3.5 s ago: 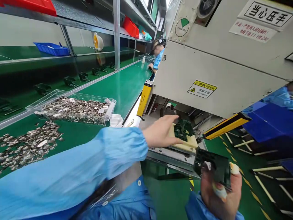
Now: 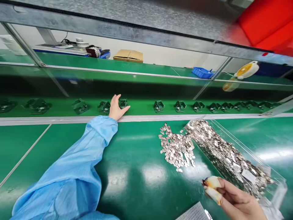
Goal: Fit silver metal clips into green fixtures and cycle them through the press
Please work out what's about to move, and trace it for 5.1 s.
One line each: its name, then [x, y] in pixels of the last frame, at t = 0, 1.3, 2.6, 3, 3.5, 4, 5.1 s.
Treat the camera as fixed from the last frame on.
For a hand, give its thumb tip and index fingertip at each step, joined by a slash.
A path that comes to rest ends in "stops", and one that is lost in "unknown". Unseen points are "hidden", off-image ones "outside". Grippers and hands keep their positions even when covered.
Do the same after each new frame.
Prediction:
green plastic fixture: [123, 103] [189, 215] outside outside outside outside outside
left hand: [128, 107]/[121, 96] outside/[193, 206] outside outside outside outside outside

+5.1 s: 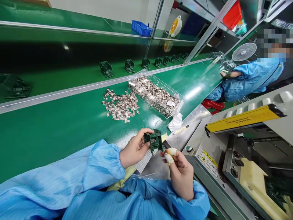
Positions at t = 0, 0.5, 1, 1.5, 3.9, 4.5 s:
green plastic fixture: [282, 199] [282, 199] [282, 199] [282, 199] [87, 68] [98, 69]
green plastic fixture: [154, 141] [155, 142] [154, 145] outside hidden hidden
left hand: [151, 143]/[153, 133] [150, 144]/[153, 134] [153, 147]/[155, 138] [252, 197]/[262, 181] [92, 71]/[82, 62] [67, 76]/[59, 62]
right hand: [167, 156]/[164, 152] [155, 144]/[154, 142] [163, 151]/[167, 140] outside unknown

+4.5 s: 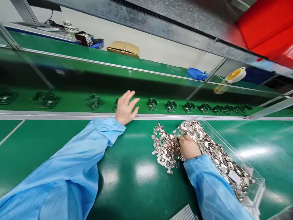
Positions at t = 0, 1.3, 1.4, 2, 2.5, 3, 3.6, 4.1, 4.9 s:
green plastic fixture: [117, 104] [130, 163] [146, 181] outside outside outside outside outside outside
sheet of small adhesive strips: [184, 215] [184, 215] [184, 215] [184, 215] [184, 215] [184, 215] [184, 215] outside outside
left hand: [137, 109]/[138, 100] [130, 172]/[135, 148] [144, 189]/[146, 164] outside outside outside outside outside/[207, 219] outside
right hand: [183, 143]/[177, 139] outside outside outside outside outside outside outside outside

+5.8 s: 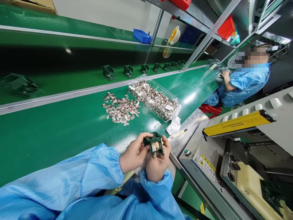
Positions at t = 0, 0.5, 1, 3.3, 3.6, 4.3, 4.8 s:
green plastic fixture: [277, 197] [277, 197] [277, 197] [91, 77] [100, 77] stops
green plastic fixture: [154, 145] [153, 144] [209, 195] hidden hidden hidden hidden
green plastic fixture: [21, 86] [21, 86] [21, 86] [21, 86] [21, 86] [48, 96] [69, 126]
left hand: [149, 146]/[152, 137] [151, 148]/[151, 138] [200, 186]/[210, 169] [91, 78]/[81, 68] [72, 82]/[60, 67] [61, 99]/[54, 87] [68, 139]/[59, 108]
right hand: [153, 145]/[154, 141] [154, 143]/[164, 136] outside/[211, 179] [152, 127]/[151, 120] [130, 95]/[126, 94] [129, 106]/[122, 106] [127, 107]/[126, 104]

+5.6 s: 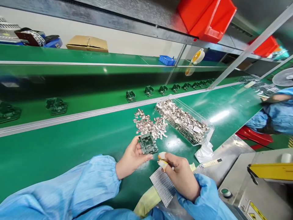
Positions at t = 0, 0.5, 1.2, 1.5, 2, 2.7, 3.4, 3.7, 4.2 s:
green plastic fixture: [148, 144] [152, 149] [158, 159] [157, 160] [156, 163] [172, 171] [177, 158] [176, 157] [174, 156]
sheet of small adhesive strips: [164, 185] [164, 185] [164, 185] [164, 185] [164, 185] [164, 185] [173, 188] [169, 186] [163, 185]
left hand: [154, 157]/[146, 141] [158, 161]/[150, 142] [157, 166]/[158, 151] [155, 163]/[156, 153] [156, 163]/[156, 156] [176, 178]/[171, 162] [182, 165]/[175, 153] [181, 163]/[174, 152] [178, 161]/[171, 150]
right hand: [162, 161]/[162, 169] [159, 168]/[159, 173] [161, 165]/[160, 162] [159, 163]/[159, 162] [158, 165]/[161, 165] [194, 199]/[189, 195] [178, 191]/[173, 194] [177, 193]/[172, 195] [176, 206]/[172, 203]

